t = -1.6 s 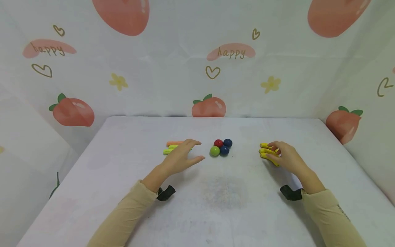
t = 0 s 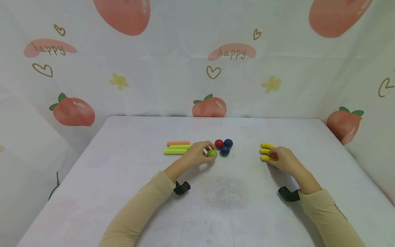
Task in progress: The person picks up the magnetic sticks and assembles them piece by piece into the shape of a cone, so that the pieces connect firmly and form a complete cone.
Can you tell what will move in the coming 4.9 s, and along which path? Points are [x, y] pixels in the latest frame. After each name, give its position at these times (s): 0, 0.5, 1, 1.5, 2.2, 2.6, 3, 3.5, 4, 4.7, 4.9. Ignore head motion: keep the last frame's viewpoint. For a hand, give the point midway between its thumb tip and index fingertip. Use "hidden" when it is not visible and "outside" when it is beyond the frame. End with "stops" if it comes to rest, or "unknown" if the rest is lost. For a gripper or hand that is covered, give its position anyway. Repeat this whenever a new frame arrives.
green magnetic ball: [212, 154] [211, 161] [215, 171] [216, 172] [220, 172] [222, 173] [226, 174] [227, 179] stops
curved yellow magnetic stick: [268, 159] [254, 162] [233, 176] [230, 179] [219, 193] [214, 189] [215, 186] stops
left hand: [213, 155] [211, 162] [215, 173] [216, 174] [218, 171] [217, 176] [208, 189] [205, 183] stops
right hand: [267, 160] [254, 164] [230, 178] [226, 179] [219, 174] [221, 176] [225, 177] [227, 183] [235, 176] [267, 151] [268, 151]

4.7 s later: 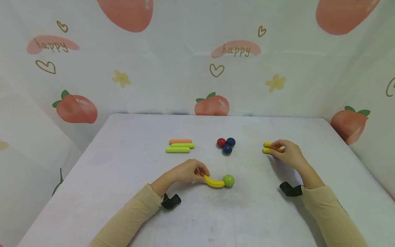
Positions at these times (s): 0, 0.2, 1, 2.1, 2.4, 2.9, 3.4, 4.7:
green magnetic ball: [229, 181] [229, 181] [228, 181] [228, 181] [229, 180] [230, 182] [235, 182] [242, 176]
curved yellow magnetic stick: [214, 183] [214, 184] [214, 183] [214, 183] [215, 184] [216, 185] [222, 188] [237, 194]
curved yellow magnetic stick: [270, 151] [270, 151] [266, 154] [243, 167] [240, 169] [239, 169] [238, 165] [233, 165]
right hand: [270, 150] [271, 150] [265, 156] [241, 167] [237, 167] [235, 167] [234, 165] [233, 171]

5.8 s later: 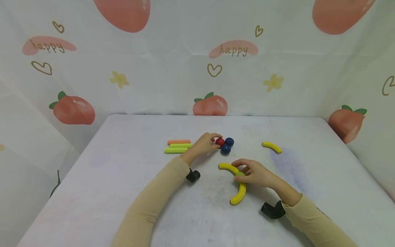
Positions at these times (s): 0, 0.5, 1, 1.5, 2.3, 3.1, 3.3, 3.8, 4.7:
green magnetic ball: [241, 176] [240, 176] [240, 176] [241, 176] [238, 177] [238, 176] [236, 176] [236, 179] [233, 185]
red magnetic ball: [220, 142] [216, 143] [211, 153] [210, 165] [211, 168] [210, 168] [211, 169] [211, 169] [212, 165]
curved yellow magnetic stick: [239, 196] [239, 196] [239, 196] [239, 196] [238, 197] [237, 196] [235, 195] [236, 196] [225, 201]
left hand: [219, 143] [215, 144] [210, 154] [208, 167] [210, 169] [209, 170] [210, 170] [210, 170] [211, 167]

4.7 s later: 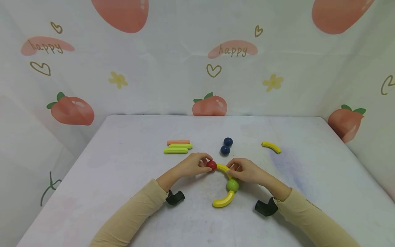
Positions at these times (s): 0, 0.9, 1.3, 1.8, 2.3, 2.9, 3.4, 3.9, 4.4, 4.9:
green magnetic ball: [233, 185] [226, 197] [226, 193] [225, 190] [222, 191] [208, 189] [203, 187] stops
red magnetic ball: [212, 165] [223, 167] [231, 163] [235, 163] [237, 167] [234, 176] [232, 181] stops
curved yellow magnetic stick: [225, 201] [210, 202] [209, 192] [209, 188] [208, 181] [206, 173] stops
curved yellow magnetic stick: [225, 169] [233, 183] [236, 181] [237, 181] [236, 186] [224, 191] [218, 193] stops
left hand: [210, 167] [216, 166] [208, 174] [203, 187] [206, 176] [209, 166] stops
right hand: [226, 172] [222, 169] [230, 165] [234, 165] [235, 170] [230, 178] [228, 185] [234, 177] [261, 145] [270, 144]

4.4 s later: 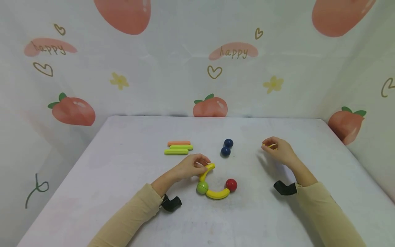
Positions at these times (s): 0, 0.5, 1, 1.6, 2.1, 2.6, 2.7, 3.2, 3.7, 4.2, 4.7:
green magnetic ball: [202, 187] [203, 187] [203, 188] [203, 187] [203, 188] [202, 188] [202, 188] [202, 188] [202, 188] [206, 191] [209, 194]
curved yellow magnetic stick: [218, 195] [218, 195] [218, 195] [218, 195] [218, 195] [218, 194] [218, 194] [218, 195] [217, 195] [223, 194] [226, 197]
curved yellow magnetic stick: [272, 146] [270, 146] [268, 147] [250, 161] [243, 169] [240, 171] [241, 171] [238, 170] [237, 169] [235, 166] [233, 167]
right hand: [262, 146] [271, 145] [268, 148] [249, 160] [240, 168] [237, 170] [237, 170] [230, 173] [229, 174] [231, 174] [232, 176]

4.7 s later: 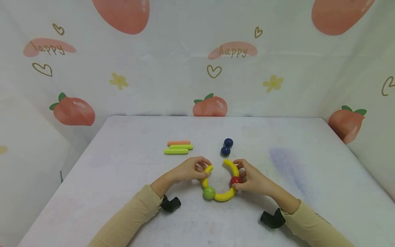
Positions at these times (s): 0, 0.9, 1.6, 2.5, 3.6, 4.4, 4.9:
green magnetic ball: [209, 193] [225, 199] [232, 199] stops
red magnetic ball: [236, 182] [243, 178] [245, 175] [244, 175] stops
dark blue magnetic ball: [225, 151] [225, 151] [225, 151] [225, 150] [215, 159] [211, 168] [213, 170]
curved yellow magnetic stick: [206, 176] [211, 190] [215, 194] stops
curved yellow magnetic stick: [226, 196] [241, 195] stops
left hand: [208, 173] [208, 182] [210, 179] [226, 151] [217, 161] [211, 170] [212, 172]

